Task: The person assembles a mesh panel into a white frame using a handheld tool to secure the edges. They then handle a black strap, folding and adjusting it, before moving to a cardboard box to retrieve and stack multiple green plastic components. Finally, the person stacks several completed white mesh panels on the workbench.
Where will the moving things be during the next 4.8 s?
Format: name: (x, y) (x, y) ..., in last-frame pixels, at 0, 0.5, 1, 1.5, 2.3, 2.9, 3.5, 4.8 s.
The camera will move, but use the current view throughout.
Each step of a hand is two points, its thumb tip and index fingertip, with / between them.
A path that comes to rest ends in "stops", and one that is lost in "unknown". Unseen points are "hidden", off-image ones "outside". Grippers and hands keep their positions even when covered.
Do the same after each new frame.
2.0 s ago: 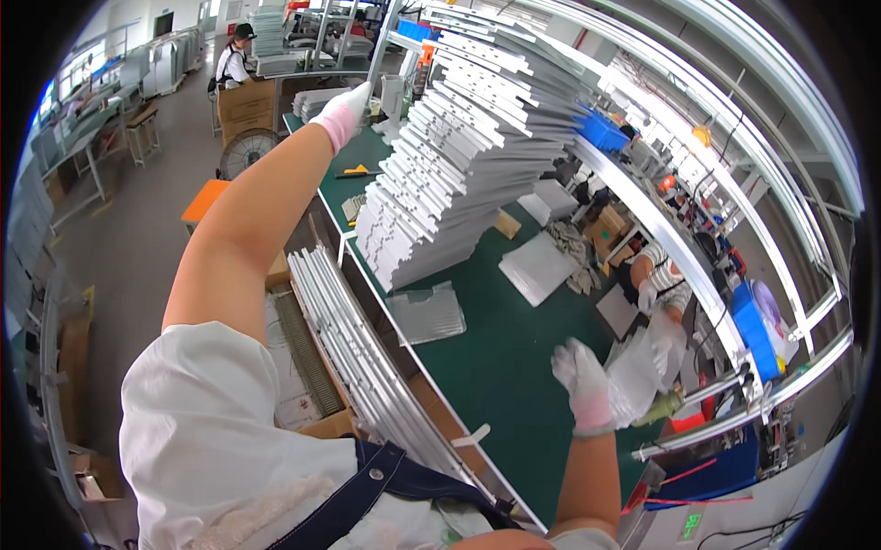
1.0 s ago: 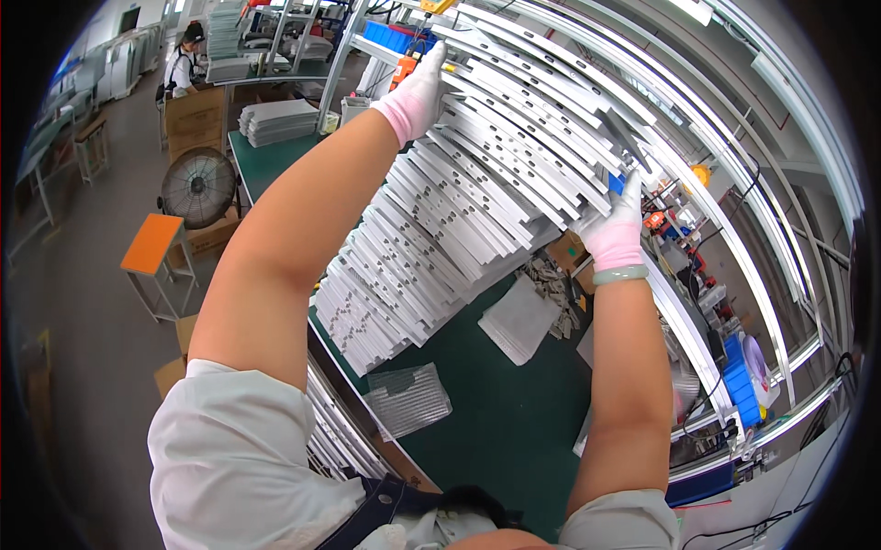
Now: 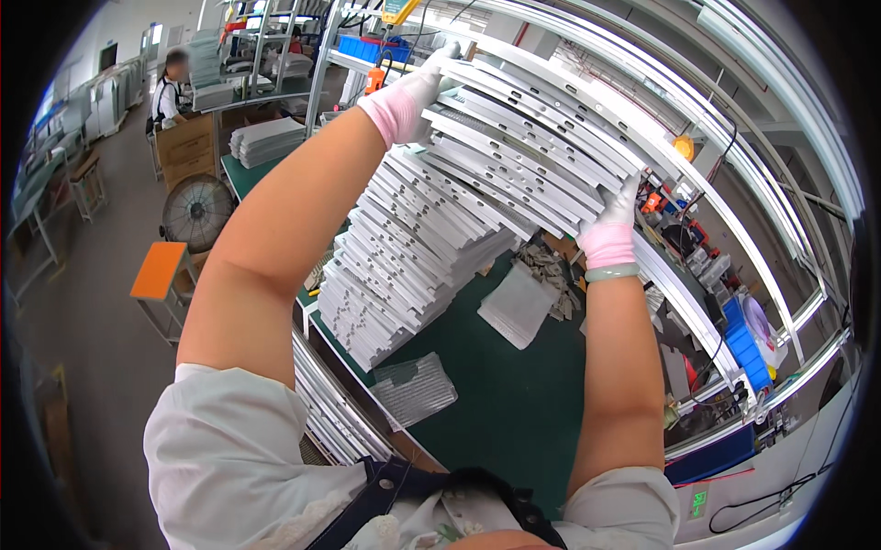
thick stack of white mesh panels: (537, 121) (538, 123) (573, 143) (659, 198) (572, 453) (511, 473) (547, 478) (599, 444)
left hand: (453, 60)/(467, 82) (452, 96)/(445, 120) (462, 124)/(471, 152) (530, 164)/(545, 187) (497, 437)/(505, 444) (464, 438)/(458, 441) (536, 466)/(532, 451) (556, 408)/(566, 384)
right hand: (643, 164)/(605, 158) (605, 180)/(578, 178) (624, 210)/(600, 199) (701, 278)/(679, 252) (578, 491)/(562, 486) (582, 492)/(563, 488) (572, 501)/(576, 480) (601, 491)/(641, 453)

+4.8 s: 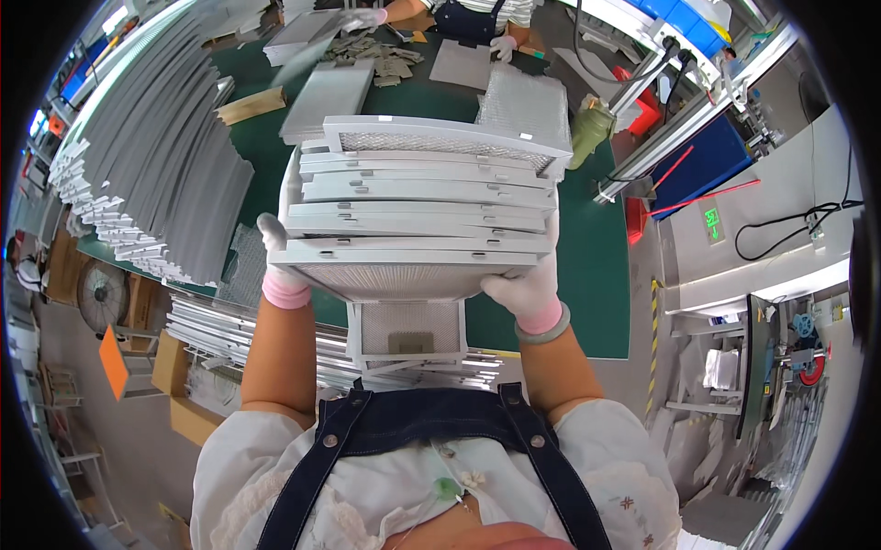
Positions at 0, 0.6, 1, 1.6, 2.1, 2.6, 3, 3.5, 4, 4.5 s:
thick stack of white mesh panels: (420, 209) (421, 196) (419, 187) (414, 199) (420, 194) (427, 196) (425, 199) (420, 204) (429, 192) (448, 205)
left hand: (254, 219)/(314, 162) (271, 133)/(334, 108) (302, 101)/(338, 89) (290, 111)/(318, 96) (282, 145)/(343, 135) (263, 165)/(325, 113) (267, 254)/(327, 140) (306, 243)/(327, 184) (334, 266)/(329, 245) (342, 277)/(351, 268)
right hand: (478, 280)/(522, 188) (472, 268)/(515, 172) (477, 257)/(520, 156) (485, 286)/(523, 169) (492, 262)/(521, 176) (514, 271)/(517, 218) (507, 268)/(511, 224) (500, 277)/(505, 226) (506, 264)/(505, 212) (531, 253)/(518, 212)

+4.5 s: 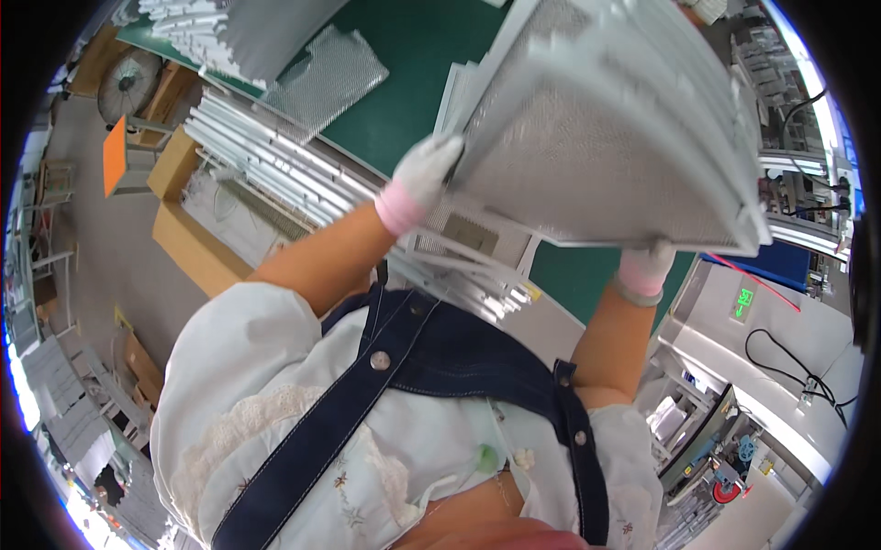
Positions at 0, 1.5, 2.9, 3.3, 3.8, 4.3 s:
thick stack of white mesh panels: (613, 137) (732, 272) (706, 376) (687, 383) (681, 374) (687, 362)
left hand: (450, 135)/(461, 130) (580, 241)/(625, 152) (692, 334)/(692, 284) (667, 342)/(678, 293) (613, 337)/(672, 288) (673, 271)/(669, 286)
right hand: (661, 242)/(662, 192) (645, 347)/(680, 306) (685, 383)/(693, 355) (691, 381)/(691, 352) (688, 364)/(671, 342) (683, 354)/(685, 332)

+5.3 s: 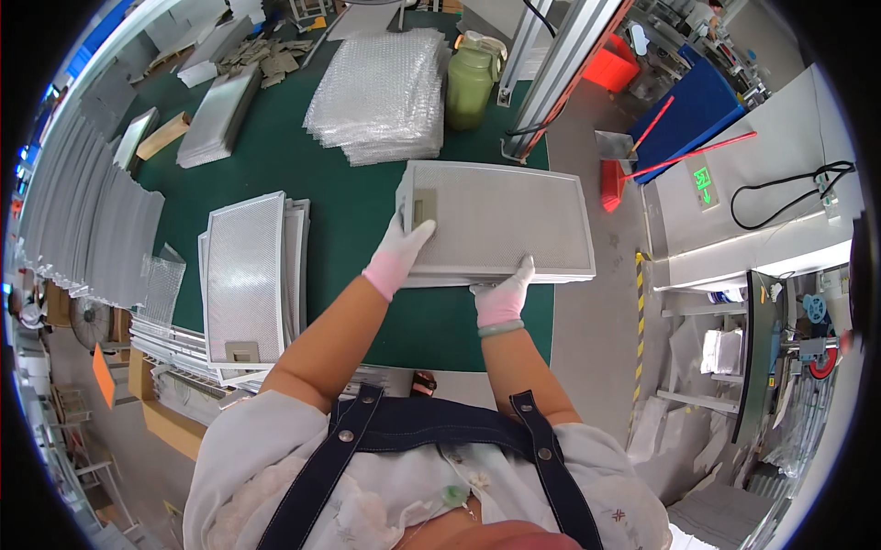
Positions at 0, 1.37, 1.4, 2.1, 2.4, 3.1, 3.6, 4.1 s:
thin stack of white mesh panels: (255, 282) (255, 282) (255, 282) (255, 282) (255, 282) (258, 284) (255, 291) (243, 247)
single white-framed mesh panel: (245, 279) (245, 279) (245, 279) (245, 279) (245, 279) (253, 285) (248, 292) (235, 252)
left hand: (430, 224)/(414, 208) (402, 210)/(412, 207) (404, 209)/(414, 207) (417, 204)/(427, 205) (381, 200)/(361, 204) (229, 338)/(234, 323) (234, 358)/(246, 335) (224, 341)/(240, 303)
right hand: (532, 257)/(514, 260) (584, 248)/(569, 238) (583, 249)/(569, 239) (585, 244)/(575, 235) (599, 260)/(594, 253) (293, 308)/(324, 302) (304, 309)/(318, 295) (284, 316)/(312, 268)

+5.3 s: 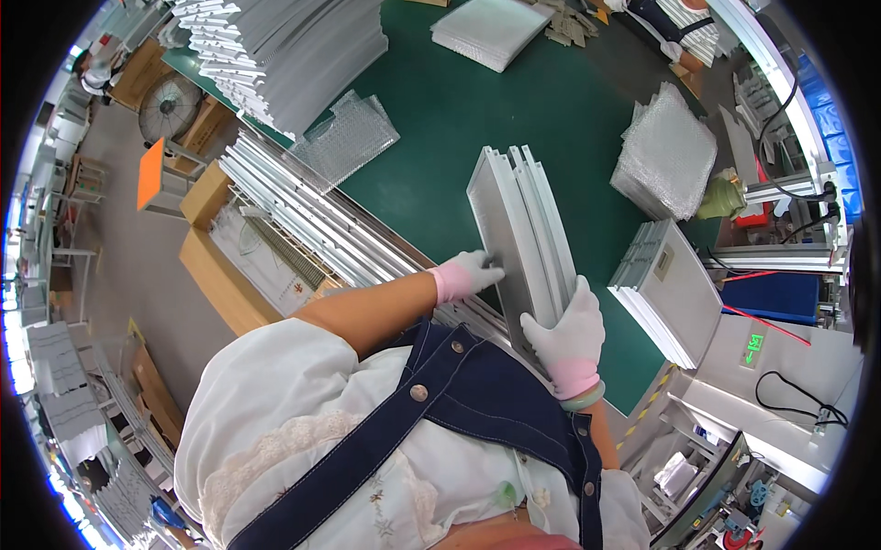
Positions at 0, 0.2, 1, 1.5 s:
thin stack of white mesh panels: (530, 247) (530, 244) (547, 245) (553, 248)
single white-framed mesh panel: (501, 250) (500, 250) (488, 255) (423, 212)
left hand: (500, 269)/(489, 261) (510, 241)/(486, 220) (498, 251)/(479, 222) (372, 203)/(373, 194)
right hand: (530, 318)/(584, 278) (530, 313)/(585, 275) (567, 295)/(614, 262) (569, 296)/(615, 262)

